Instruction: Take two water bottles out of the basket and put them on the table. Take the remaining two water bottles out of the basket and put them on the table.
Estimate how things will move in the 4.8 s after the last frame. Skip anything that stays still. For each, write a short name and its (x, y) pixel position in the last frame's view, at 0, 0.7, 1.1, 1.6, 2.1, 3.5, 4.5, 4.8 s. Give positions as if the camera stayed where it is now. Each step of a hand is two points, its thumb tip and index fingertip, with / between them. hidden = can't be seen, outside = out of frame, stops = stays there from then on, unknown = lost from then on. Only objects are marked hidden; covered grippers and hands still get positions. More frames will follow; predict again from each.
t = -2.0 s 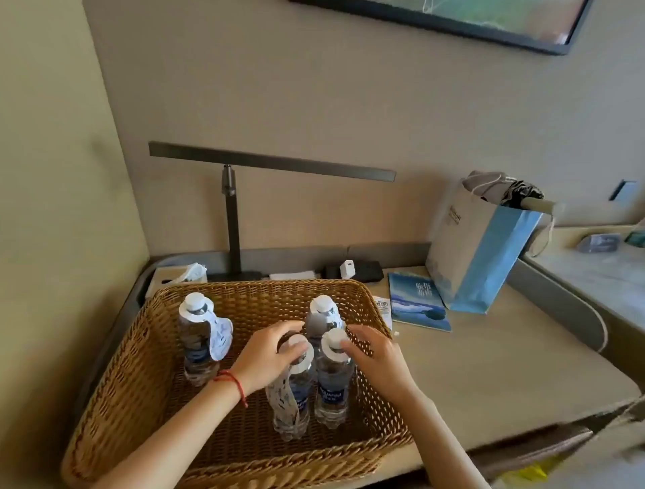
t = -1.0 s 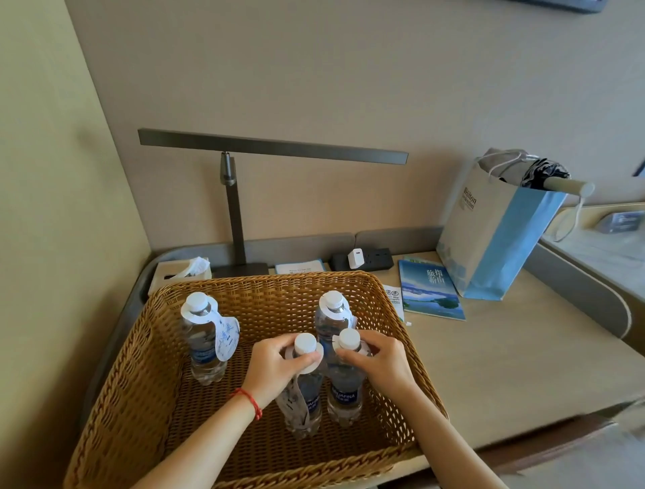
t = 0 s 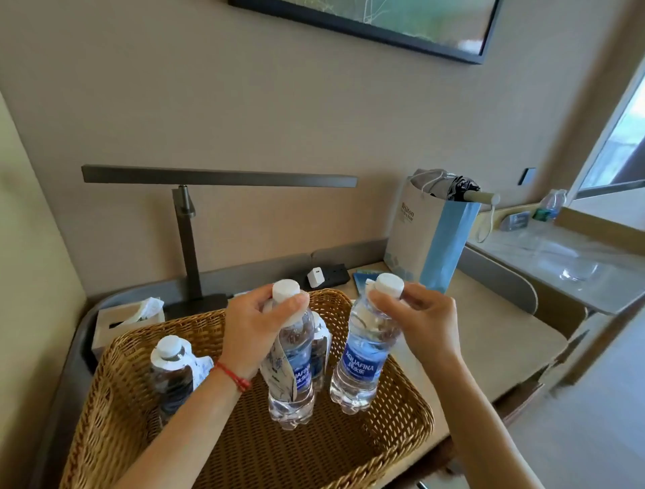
clear water bottle with blue label: (290, 358) (441, 333) (509, 330) (486, 295) (461, 289) (451, 287) stops
clear water bottle with blue label: (366, 348) (535, 354) (590, 347) (532, 309) (491, 298) (480, 286) (478, 292) (478, 292)
white paper bottle tag: (277, 365) (437, 338) (512, 334) (491, 300) (466, 293) stops
white paper bottle tag: (448, 379) (601, 369) outside (577, 309) hidden hidden (564, 274) hidden
left hand: (303, 295)/(304, 294) (497, 272)/(484, 266) (564, 272)/(544, 268) (520, 258)/(514, 255) (484, 259)/(478, 255) (468, 263)/(454, 253) (455, 346)/(435, 336) (435, 415)/(405, 399)
right hand: (371, 291)/(379, 301) (561, 293)/(572, 293) (616, 291)/(629, 288) (547, 267)/(555, 265) (501, 264)/(504, 259) (500, 255)/(490, 249) (484, 325)/(477, 307) (475, 369)/(459, 345)

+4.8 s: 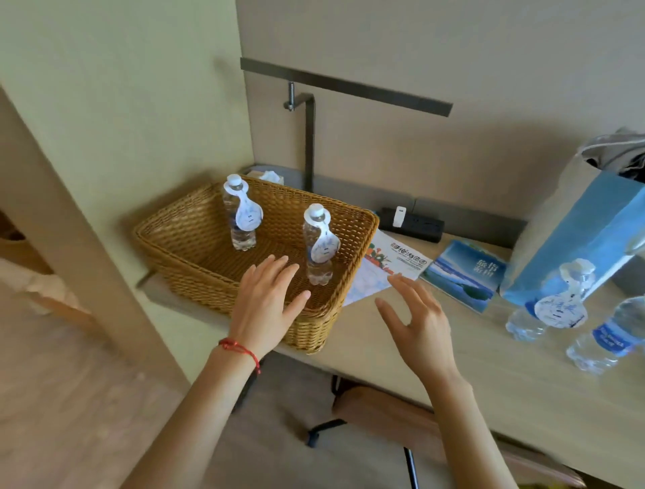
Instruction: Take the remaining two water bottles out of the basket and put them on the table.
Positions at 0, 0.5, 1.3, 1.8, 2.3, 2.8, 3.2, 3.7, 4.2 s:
clear water bottle with blue label: (239, 214) (239, 214) (235, 207) (240, 213) (241, 212) (245, 214) (249, 205) (258, 181) (305, 198)
clear water bottle with blue label: (319, 245) (319, 245) (319, 245) (314, 241) (316, 242) (305, 238) (298, 219) (297, 184) (373, 251)
white paper bottle tag: (247, 211) (247, 211) (246, 207) (249, 218) (248, 218) (253, 216) (255, 209) (264, 190) (316, 210)
white paper bottle tag: (324, 243) (324, 243) (324, 243) (322, 241) (322, 246) (315, 240) (307, 224) (311, 184) hidden
left hand: (303, 291)/(292, 266) (237, 258)/(225, 236) (234, 181)/(232, 168) (242, 189)/(243, 181) (247, 190)/(247, 183) (250, 184)/(248, 178) (254, 172)/(255, 168) (270, 142)/(274, 131) (333, 152)/(340, 141)
right hand: (378, 302)/(389, 280) (325, 247)/(334, 232) (317, 202)/(330, 193) (310, 215)/(322, 207) (312, 217)/(325, 211) (309, 211)/(316, 208) (306, 188)/(313, 188) (321, 145)/(313, 144) (408, 193)/(419, 197)

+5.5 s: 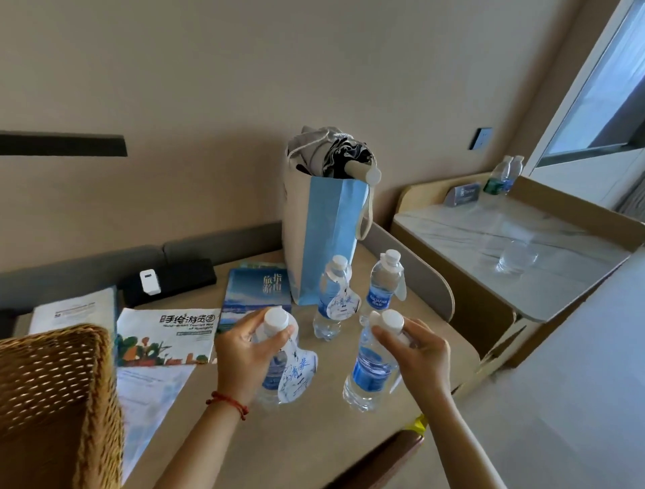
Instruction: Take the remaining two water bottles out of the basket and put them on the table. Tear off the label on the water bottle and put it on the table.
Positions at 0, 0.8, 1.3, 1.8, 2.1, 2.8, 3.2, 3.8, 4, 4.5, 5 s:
clear water bottle with blue label: (374, 362) (371, 345) (374, 346) (378, 345) (370, 349) (370, 350) (371, 350) (372, 350) (369, 350) stops
white paper bottle tag: (397, 378) (392, 359) (392, 359) (397, 352) (396, 350) (407, 329) (425, 374) (423, 392) stops
left hand: (291, 329)/(278, 303) (295, 337)/(285, 319) (296, 337)/(276, 311) (374, 344)/(365, 318) (381, 356)/(358, 323) (385, 357)/(360, 320) (391, 354)/(356, 320) (391, 352)/(359, 319) (381, 356)/(357, 320) (360, 335)/(352, 311) (280, 356)/(262, 326)
right hand: (373, 329)/(381, 316) (364, 331)/(370, 316) (367, 333)/(376, 303) (393, 310)/(390, 312) (384, 315)/(381, 320) (402, 305)/(399, 308) (413, 341)/(413, 346) (406, 352)/(406, 359) (403, 337)/(404, 341) (376, 289)/(376, 293) (296, 311)/(294, 313)

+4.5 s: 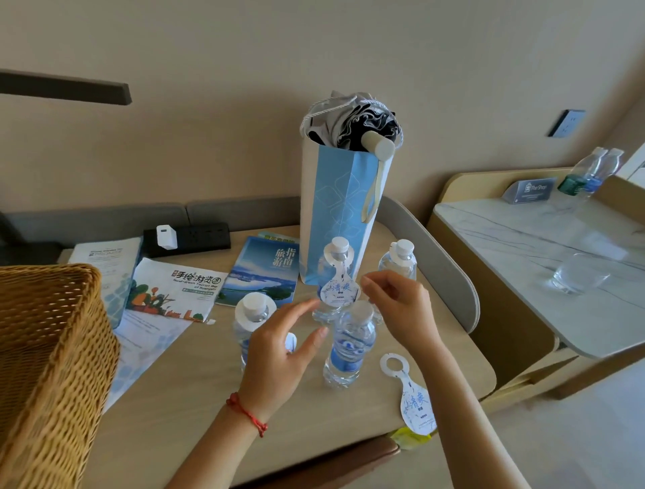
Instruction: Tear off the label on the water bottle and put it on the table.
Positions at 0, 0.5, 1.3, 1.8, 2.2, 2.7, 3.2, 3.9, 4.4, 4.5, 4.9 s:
clear water bottle with blue label: (396, 265) (396, 265) (396, 265) (396, 265) (396, 265) (396, 265) (396, 265) (396, 265) (393, 277) stops
white paper bottle tag: (413, 268) (413, 268) (413, 268) (413, 268) (413, 268) (413, 268) (413, 268) (413, 268) (417, 273) (418, 272) (428, 260)
white paper bottle tag: (286, 341) (286, 341) (265, 324) (301, 422) (297, 433) (294, 404) stops
left hand: (326, 326)/(322, 299) (248, 331)/(235, 296) (257, 343)/(248, 306) (255, 342)/(247, 305) (255, 343)/(245, 305) (243, 327)/(236, 298) (329, 298)/(326, 270) (394, 262)/(382, 242) (403, 275)/(393, 254) stops
right hand: (363, 279)/(361, 283) (272, 287)/(271, 290) (278, 299)/(270, 304) (307, 367)/(302, 372) (304, 377)/(300, 379) (306, 361)/(309, 356) (394, 314)/(402, 305) (425, 247)/(422, 244) (407, 247)/(403, 250) (406, 246)/(405, 250) (419, 239)/(417, 244)

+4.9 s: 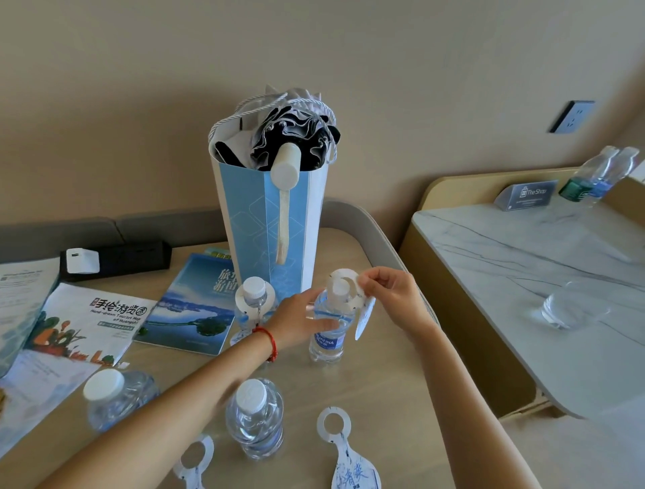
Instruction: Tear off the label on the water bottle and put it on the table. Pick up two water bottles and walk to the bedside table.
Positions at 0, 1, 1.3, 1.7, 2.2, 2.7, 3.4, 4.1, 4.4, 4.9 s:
white paper bottle tag: (248, 323) (248, 323) (248, 323) (248, 323) (258, 331) (265, 332) (314, 429) (312, 435) stops
white paper bottle tag: (363, 309) (397, 394) stops
left hand: (341, 318)/(335, 290) (336, 311)/(331, 281) (279, 293)/(277, 269) (231, 308)/(229, 291) (248, 321)/(238, 296) (249, 322)/(241, 296) (248, 321)/(239, 295) (263, 318)/(246, 291) (275, 322)/(255, 290) (278, 312)/(260, 279)
right hand: (358, 278)/(354, 285) (372, 304)/(375, 300) (323, 271)/(327, 261) (274, 277)/(275, 283) (276, 284)/(272, 288) (279, 289)/(273, 294) (330, 372)/(325, 375) (319, 317)/(343, 290) (317, 317)/(341, 290) (323, 303)/(340, 281)

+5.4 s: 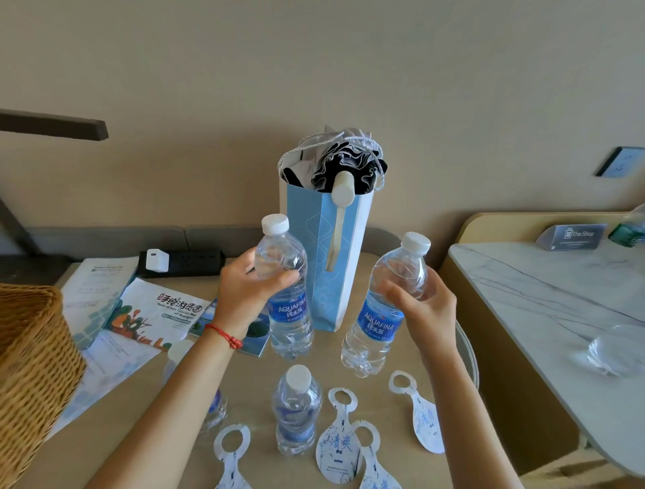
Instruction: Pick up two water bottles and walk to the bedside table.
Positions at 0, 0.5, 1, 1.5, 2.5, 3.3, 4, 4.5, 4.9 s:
clear water bottle with blue label: (285, 289) (256, 290) (164, 322) (242, 486) hidden outside outside outside outside
clear water bottle with blue label: (384, 307) (391, 327) (336, 396) outside hidden hidden hidden outside hidden
left hand: (294, 274)/(287, 255) (264, 248)/(265, 234) (188, 272)/(209, 257) (279, 453)/(325, 377) unknown
right hand: (380, 284)/(396, 263) (402, 280)/(396, 261) (363, 344)/(381, 318) outside unknown

